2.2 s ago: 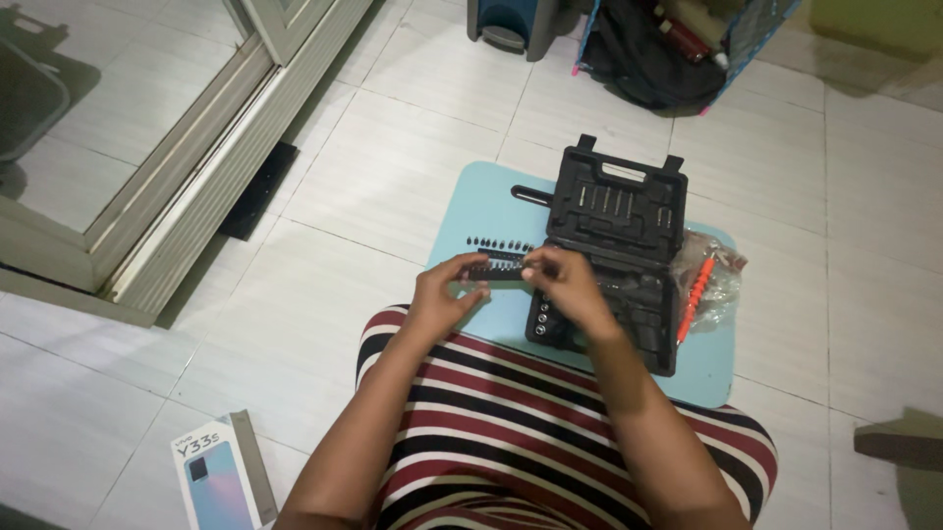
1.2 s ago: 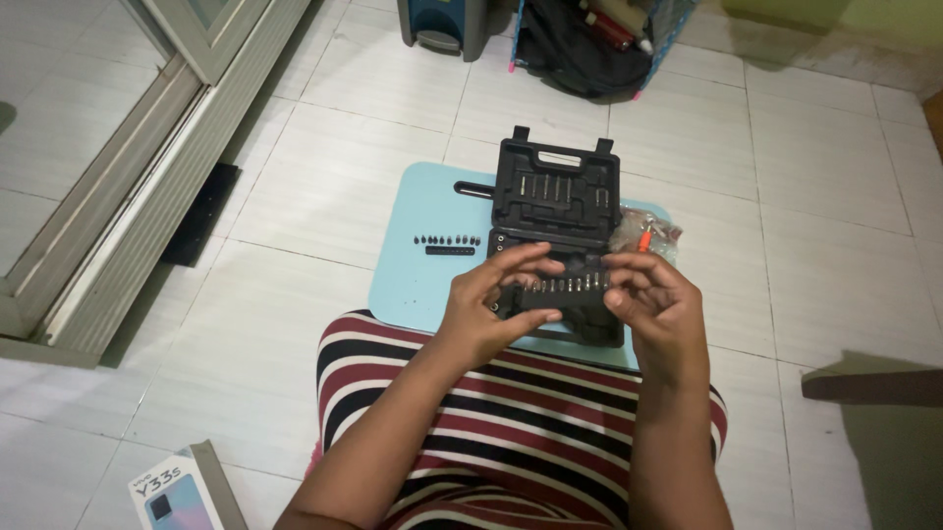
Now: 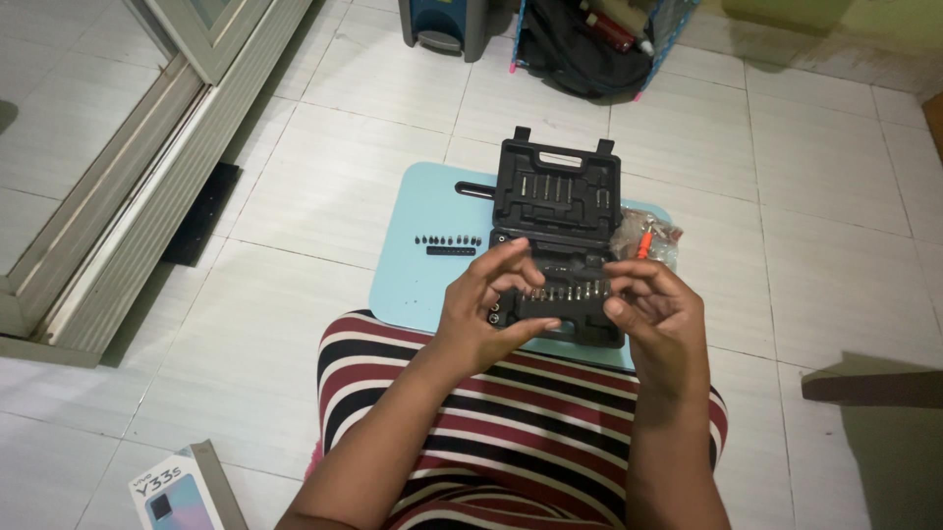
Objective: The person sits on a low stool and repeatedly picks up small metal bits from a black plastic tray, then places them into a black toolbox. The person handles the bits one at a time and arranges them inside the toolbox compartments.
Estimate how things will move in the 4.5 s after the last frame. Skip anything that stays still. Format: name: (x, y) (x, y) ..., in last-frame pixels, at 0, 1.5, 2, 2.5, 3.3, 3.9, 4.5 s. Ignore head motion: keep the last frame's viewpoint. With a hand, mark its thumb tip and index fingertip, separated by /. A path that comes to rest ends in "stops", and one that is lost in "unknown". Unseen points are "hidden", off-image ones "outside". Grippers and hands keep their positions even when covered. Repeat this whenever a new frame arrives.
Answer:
black bit holder strip with bits: (564, 302) (490, 302) (488, 293) (494, 297) stops
left hand: (555, 328)/(526, 242) (480, 299)/(479, 288) (484, 292)/(481, 280) (488, 299)/(487, 278) (492, 302)/(489, 285) (488, 295)/(487, 276) (491, 302)/(489, 290)
right hand: (607, 302)/(612, 268) (554, 213)/(555, 219) (487, 285)/(481, 282) (509, 253)/(509, 253) (492, 288)/(486, 283) (507, 266)/(510, 259) (497, 289)/(489, 250)

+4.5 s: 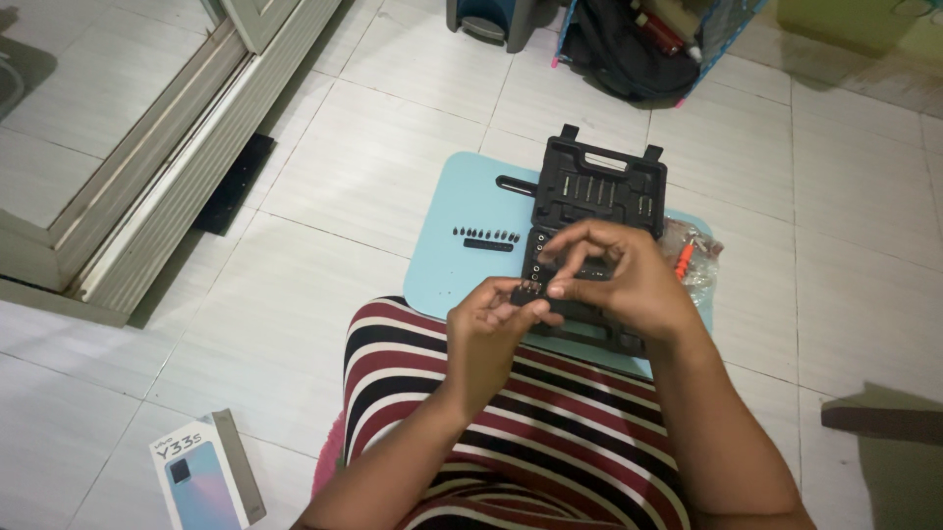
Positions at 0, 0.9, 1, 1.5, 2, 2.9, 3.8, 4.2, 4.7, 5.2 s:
black bit holder strip with bits: (550, 302) (472, 273) (473, 274) (470, 273) (481, 275) (564, 282) (594, 312) (598, 317) (576, 281) (613, 253)
left hand: (541, 303)/(539, 289) (473, 280)/(465, 275) (473, 281)/(465, 274) (473, 280)/(470, 274) (473, 282)/(471, 279) (546, 301)/(535, 258) (571, 325)/(554, 280) (563, 334)/(549, 282) (568, 298)/(549, 245) (601, 271)/(580, 210)
right hand: (550, 290)/(545, 249) (484, 277)/(477, 264) (482, 275)/(479, 270) (477, 273)/(472, 271) (494, 279)/(488, 265) (593, 290)/(583, 277) (632, 327)/(621, 308) (632, 333)/(621, 314) (613, 288)/(600, 274) (656, 260)/(637, 245)

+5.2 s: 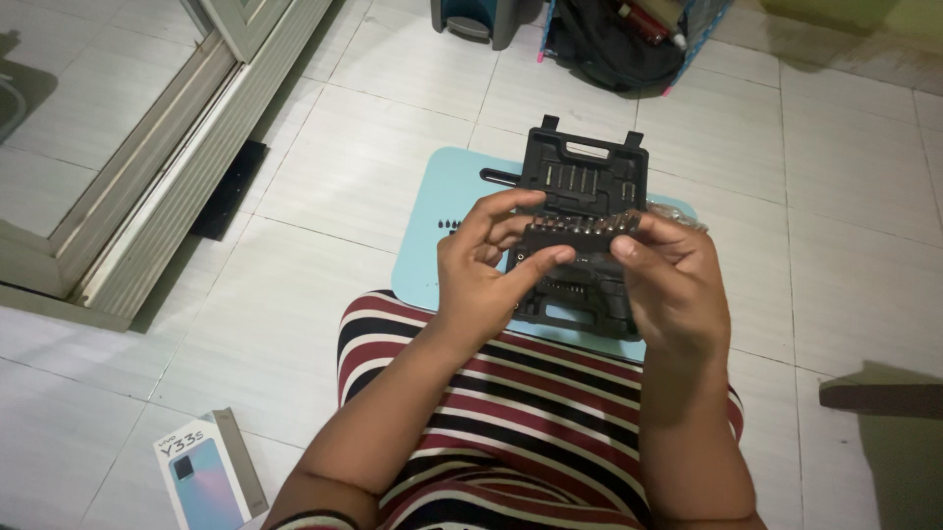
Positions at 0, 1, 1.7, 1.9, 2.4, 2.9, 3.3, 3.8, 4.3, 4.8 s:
black bit holder strip with bits: (578, 236) (590, 243) (598, 250) (598, 251) (595, 251) (586, 250) (569, 251) (564, 262) (585, 252) (568, 282)
left hand: (566, 253)/(542, 195) (583, 268)/(584, 224) (582, 277)/(568, 226) (584, 279)/(571, 219) (584, 279)/(575, 225) (563, 273)/(532, 194) (540, 255)/(534, 224) (539, 265)/(537, 255) (572, 267)/(562, 233) (597, 299)/(592, 274)
right hand: (620, 240)/(601, 227) (638, 246)/(618, 232) (645, 255)/(624, 237) (646, 256)/(625, 238) (643, 255)/(622, 235) (629, 255)/(609, 242) (593, 262)/(594, 243) (585, 273)/(589, 259) (624, 264)/(640, 242) (615, 295)/(628, 262)

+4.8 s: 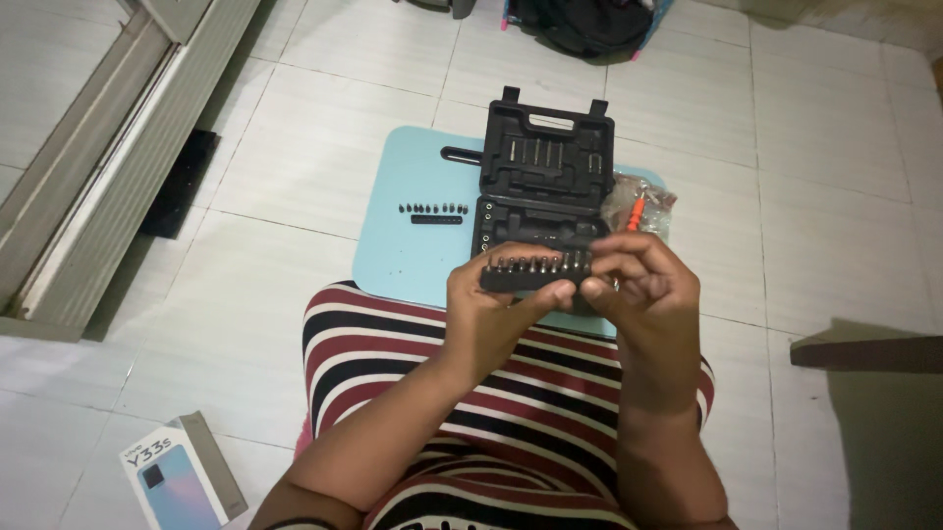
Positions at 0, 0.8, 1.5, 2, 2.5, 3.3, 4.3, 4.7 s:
black bit holder strip with bits: (536, 272) (533, 290) (517, 283) stops
small metal screwdriver bit: (585, 261) (600, 242) (578, 255) (573, 261) (570, 270) (556, 271) hidden hidden
left hand: (567, 289)/(561, 263) (570, 306)/(563, 292) (551, 294)/(541, 275) (548, 293)/(541, 277) (551, 297)/(543, 282) (558, 295)/(552, 280) stops
right hand: (585, 284)/(598, 248) (613, 243)/(605, 241) (596, 255)/(584, 248) (589, 261)/(576, 253) (583, 273)/(579, 266) (565, 270)/(561, 260) (619, 215)/(618, 199) (565, 265)/(568, 249)

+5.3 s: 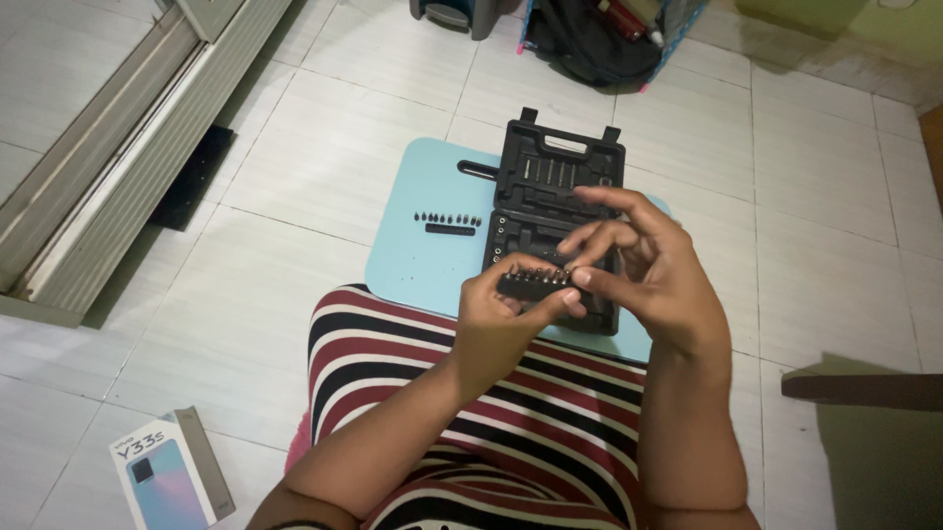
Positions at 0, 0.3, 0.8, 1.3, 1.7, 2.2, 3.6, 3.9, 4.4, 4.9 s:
black bit holder strip with bits: (539, 284) (536, 267) (518, 258) (423, 258) (431, 256) (438, 256) (432, 259) (428, 257) (445, 243) (511, 253)
left hand: (569, 294)/(566, 278) (556, 277)/(549, 267) (528, 263)/(529, 259) (428, 266)/(422, 259) (438, 265)/(434, 251) (437, 260)/(436, 256) (430, 266)/(426, 262) (426, 263)/(424, 263) (431, 250)/(432, 246) (495, 266)/(489, 217)
right hand: (574, 275)/(581, 194) (568, 301)/(572, 215) (541, 275)/(547, 226) (464, 258)/(462, 237) (445, 260)/(445, 253) (446, 258)/(447, 257) (439, 257)/(439, 258) (437, 260)/(432, 255) (474, 271)/(480, 207) (549, 261)/(570, 208)

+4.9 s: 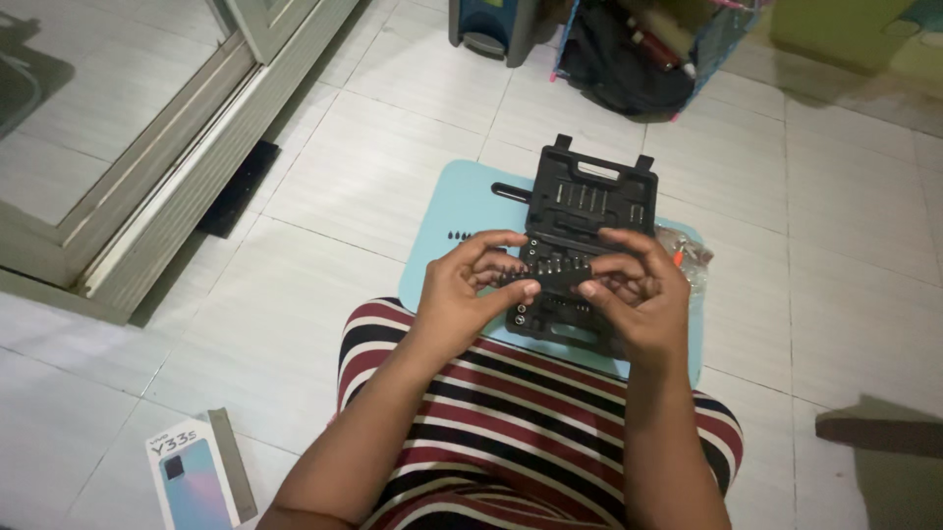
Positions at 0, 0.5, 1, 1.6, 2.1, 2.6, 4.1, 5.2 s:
left hand: (532, 288)/(527, 240) (557, 285)/(544, 241) (556, 284)/(554, 266) (556, 286)/(557, 266) (563, 290)/(562, 272) (565, 291)/(563, 272) (570, 295)/(578, 282) (565, 294)/(570, 277)
right hand: (585, 284)/(607, 233) (593, 283)/(616, 238) (579, 285)/(597, 243) (581, 285)/(597, 241) (594, 277)/(593, 249) (597, 271)/(587, 255) (598, 261)/(582, 262) (580, 277)/(577, 266)

